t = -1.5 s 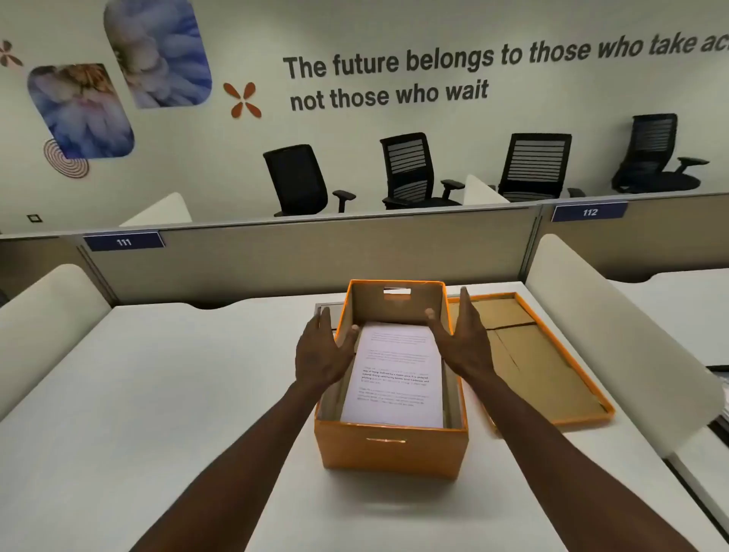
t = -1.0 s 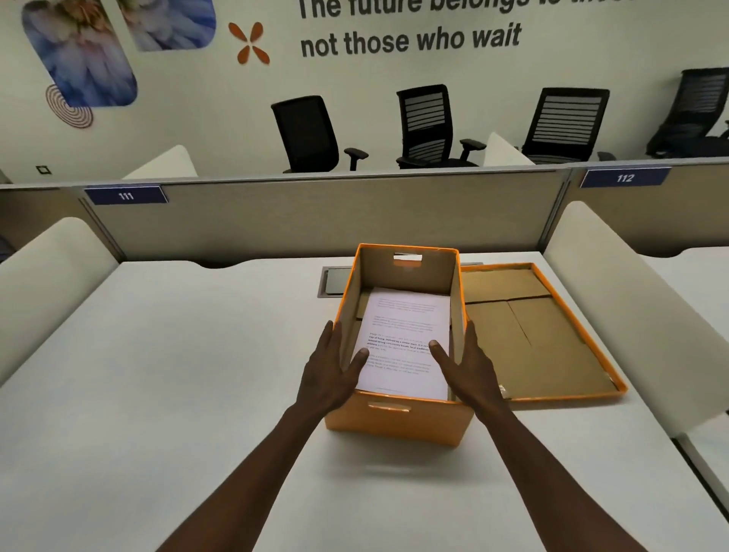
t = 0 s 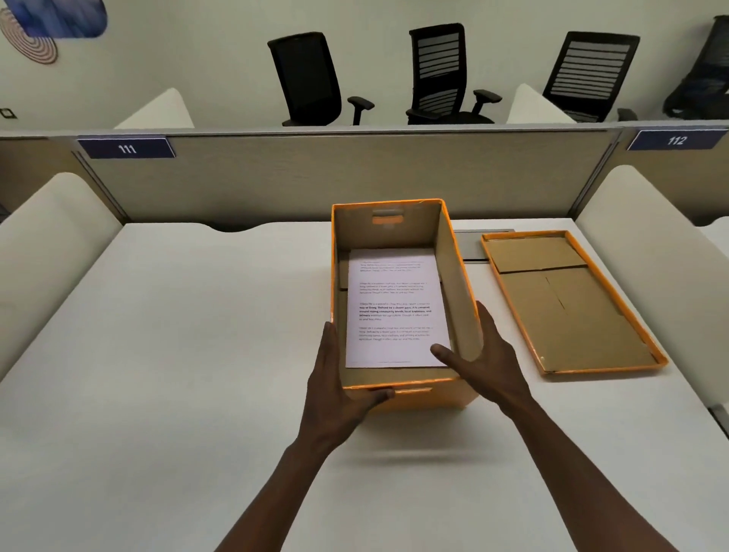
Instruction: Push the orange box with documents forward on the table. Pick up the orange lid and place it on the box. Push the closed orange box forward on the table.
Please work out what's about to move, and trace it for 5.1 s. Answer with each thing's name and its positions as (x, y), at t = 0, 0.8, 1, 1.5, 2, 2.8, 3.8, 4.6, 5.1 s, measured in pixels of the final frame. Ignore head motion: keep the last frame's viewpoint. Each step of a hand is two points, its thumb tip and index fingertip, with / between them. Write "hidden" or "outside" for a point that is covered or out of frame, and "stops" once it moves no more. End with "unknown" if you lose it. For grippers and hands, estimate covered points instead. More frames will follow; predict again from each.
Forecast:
orange box with documents: (399, 310) (368, 397) stops
orange box lid: (566, 300) (566, 300) (566, 300) (557, 301) (558, 313) (592, 226) (390, 239) (375, 294) (374, 296)
left hand: (391, 390)/(331, 322) (446, 411)/(428, 341) (517, 443)/(511, 385) (526, 377)/(521, 373) (544, 336)/(551, 339) (629, 321)/(603, 270) (320, 295)/(280, 244) (332, 322)/(300, 287) (345, 334)/(303, 295)
right hand: (432, 347)/(474, 302) (495, 358)/(520, 349) (524, 377)/(543, 369) (550, 362)/(549, 361) (577, 357)/(576, 354) (699, 202)/(714, 184) (475, 216)/(476, 194) (407, 281)/(433, 259) (399, 291)/(431, 260)

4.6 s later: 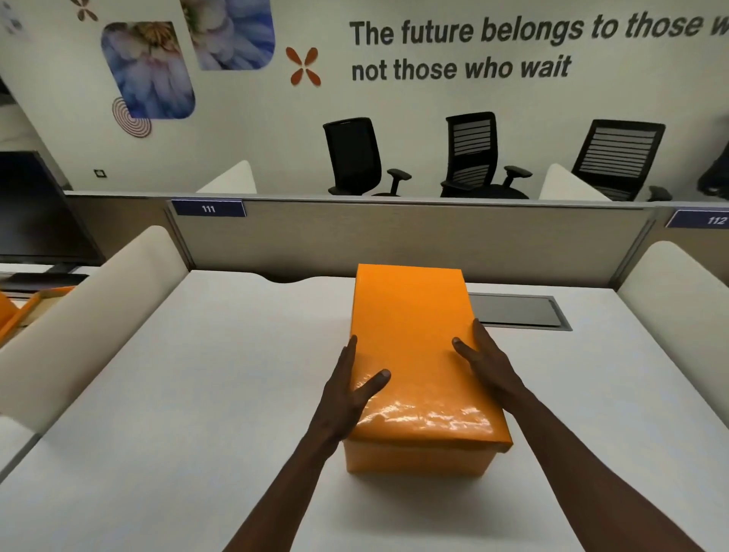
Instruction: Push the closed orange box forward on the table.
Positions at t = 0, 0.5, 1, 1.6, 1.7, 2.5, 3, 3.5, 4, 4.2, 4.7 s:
orange box with documents: (417, 458) (417, 458) (417, 458) (417, 458) (417, 458) (417, 458) (417, 458) (417, 458) (296, 427) (219, 395) (151, 367)
orange box lid: (419, 351) (416, 350) (416, 354) (417, 360) (417, 360) (406, 341) (413, 344) (412, 347) (282, 322) (213, 298) (156, 283)
left hand: (388, 373)/(355, 337) (395, 386)/(355, 346) (382, 299)/(356, 280) (365, 268)/(362, 269) (365, 271)/(362, 272) (380, 382)/(356, 340) (399, 447)/(358, 371) (384, 446)/(354, 376) (247, 414)/(209, 357) (169, 381)/(137, 329) (112, 354)/(97, 307)
right hand: (454, 339)/(477, 320) (446, 349)/(475, 321) (426, 300)/(450, 275) (432, 277)/(443, 267) (433, 278)/(443, 268) (442, 385)/(471, 352) (450, 455)/(491, 381) (451, 450)/(480, 386) (320, 402)/(349, 343) (238, 371)/(272, 318) (170, 350)/(205, 306)

